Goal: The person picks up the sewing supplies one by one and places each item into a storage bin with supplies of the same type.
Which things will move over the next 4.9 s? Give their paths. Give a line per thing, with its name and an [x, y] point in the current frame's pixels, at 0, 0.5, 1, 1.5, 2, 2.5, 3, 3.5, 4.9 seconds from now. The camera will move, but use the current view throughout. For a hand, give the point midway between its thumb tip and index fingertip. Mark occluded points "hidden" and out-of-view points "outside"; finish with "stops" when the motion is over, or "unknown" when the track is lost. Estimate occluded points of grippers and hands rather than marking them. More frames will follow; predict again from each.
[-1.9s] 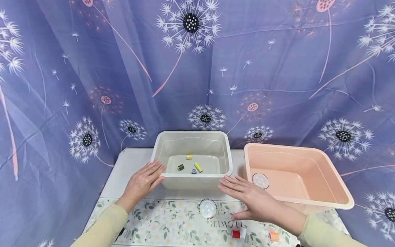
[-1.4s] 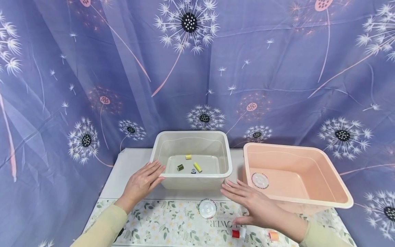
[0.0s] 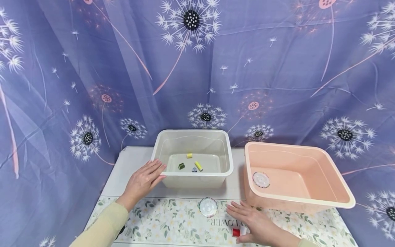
red thread spool: [236, 233] [236, 233] [236, 233] [236, 233] [235, 231] [234, 227] [233, 224] [227, 218] [217, 200]
right hand: [232, 227] [233, 229] [233, 230] [233, 231] [233, 229] [233, 226] [231, 223] [225, 217] [214, 199]

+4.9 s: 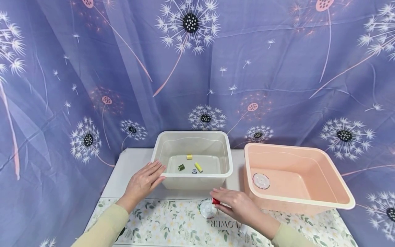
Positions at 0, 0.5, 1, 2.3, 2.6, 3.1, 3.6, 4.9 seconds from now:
red thread spool: [216, 201] [214, 195] [211, 184] [206, 163] [204, 160] [200, 157] [198, 152] [189, 144]
right hand: [213, 200] [212, 194] [210, 183] [205, 163] [203, 160] [200, 157] [198, 153] [189, 145]

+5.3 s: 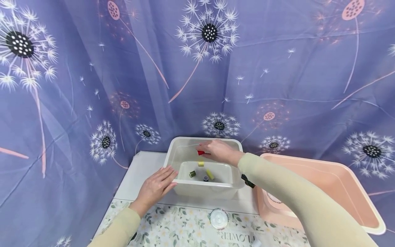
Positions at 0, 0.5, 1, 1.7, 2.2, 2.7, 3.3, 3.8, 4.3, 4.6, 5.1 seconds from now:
red thread spool: [201, 152] [201, 155] [200, 158] [204, 173] stops
right hand: [200, 153] [201, 157] [200, 160] [205, 159] [210, 161] [216, 164] [222, 170] [228, 177] [234, 184] [237, 189] [240, 199]

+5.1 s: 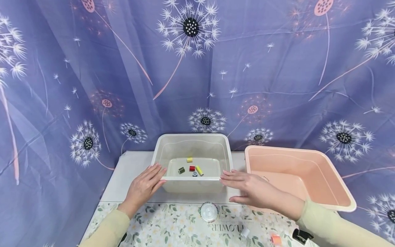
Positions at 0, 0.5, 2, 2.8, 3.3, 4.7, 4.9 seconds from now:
right hand: [227, 191] [230, 199] [235, 221] [240, 226] stops

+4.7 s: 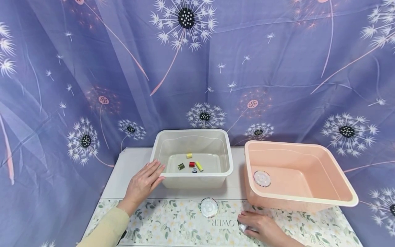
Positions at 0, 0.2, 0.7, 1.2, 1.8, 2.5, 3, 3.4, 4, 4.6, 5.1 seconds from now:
white thread spool: [243, 227] [242, 226] [240, 225] [236, 220] [228, 212] [223, 203] [219, 194] [216, 185] [216, 175] [213, 162] [208, 154]
right hand: [241, 225] [241, 224] [241, 224] [237, 219] [228, 211] [223, 202] [219, 193] [217, 185] [218, 175] [215, 162] [209, 154]

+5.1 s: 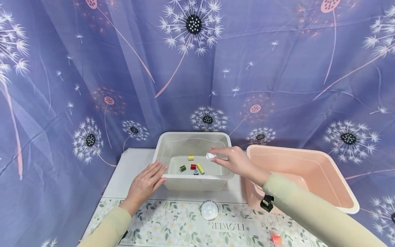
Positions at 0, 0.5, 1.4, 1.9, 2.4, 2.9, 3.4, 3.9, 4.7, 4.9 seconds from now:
white thread spool: [210, 156] [204, 152] [199, 147] [198, 147] [194, 148] [193, 151] [220, 169] stops
right hand: [212, 156] [205, 152] [200, 147] [199, 147] [196, 149] [195, 152] [198, 150] [200, 151] [206, 157] [208, 158]

